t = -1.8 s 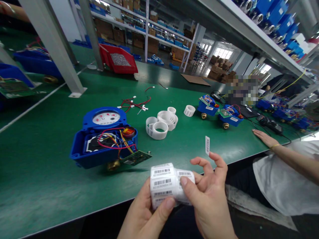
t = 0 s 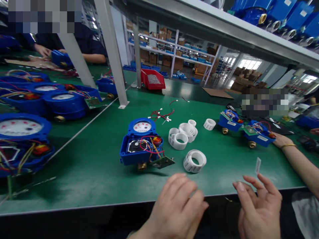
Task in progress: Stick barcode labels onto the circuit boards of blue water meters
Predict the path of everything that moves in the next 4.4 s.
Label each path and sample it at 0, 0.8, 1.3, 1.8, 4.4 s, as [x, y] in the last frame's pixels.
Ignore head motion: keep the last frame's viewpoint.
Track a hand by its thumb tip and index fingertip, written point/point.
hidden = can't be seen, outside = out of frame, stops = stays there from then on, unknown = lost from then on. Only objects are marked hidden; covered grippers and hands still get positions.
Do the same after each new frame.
green wired circuit board: [163, 163] [156, 169] [162, 162] [167, 155] [143, 136]
single barcode sticker: [258, 165] [189, 139] [200, 110] [201, 129] [143, 162]
left hand: [201, 203]/[205, 199] [141, 176]/[145, 166] [154, 163]/[160, 163] [159, 163]/[159, 159] [127, 132]/[132, 133]
right hand: [237, 186]/[261, 177] [175, 170]/[188, 147] [178, 148]/[199, 120] [193, 149]/[201, 137] [150, 164]/[149, 166]

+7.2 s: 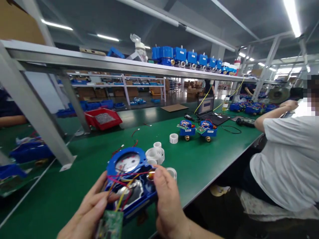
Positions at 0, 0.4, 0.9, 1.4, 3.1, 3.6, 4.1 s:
blue water meter: [131, 184] [203, 153] [198, 150] [201, 152] stops
green wired circuit board: [111, 225] [201, 162] [199, 161] [199, 160] hidden hidden hidden
left hand: [101, 196]/[117, 195] [193, 150]/[196, 153] [188, 148]/[186, 145] [148, 181]/[148, 176] unknown
right hand: [157, 170]/[148, 166] [215, 149]/[209, 148] [208, 145]/[203, 146] [167, 157]/[165, 148] unknown

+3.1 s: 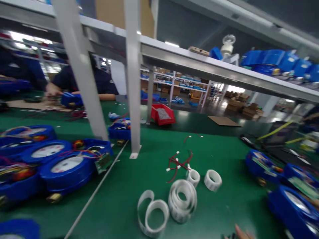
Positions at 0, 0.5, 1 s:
blue water meter: [19, 230] [19, 230] outside

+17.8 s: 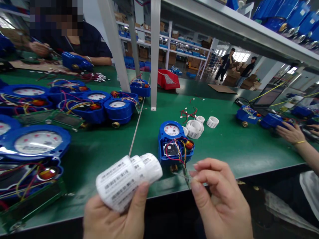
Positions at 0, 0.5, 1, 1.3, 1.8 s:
large roll of barcode labels: [129, 179] [131, 180] [133, 181] [139, 177] [148, 175]
green wired circuit board: [186, 177] [186, 177] [188, 173] [191, 172] [190, 168]
single barcode sticker: [192, 177] [217, 168] [219, 154] [209, 141] [204, 135]
right hand: [196, 184]/[193, 185] [191, 194]/[219, 180] [195, 178]/[219, 162] [200, 164]/[210, 147] [195, 161]/[202, 140]

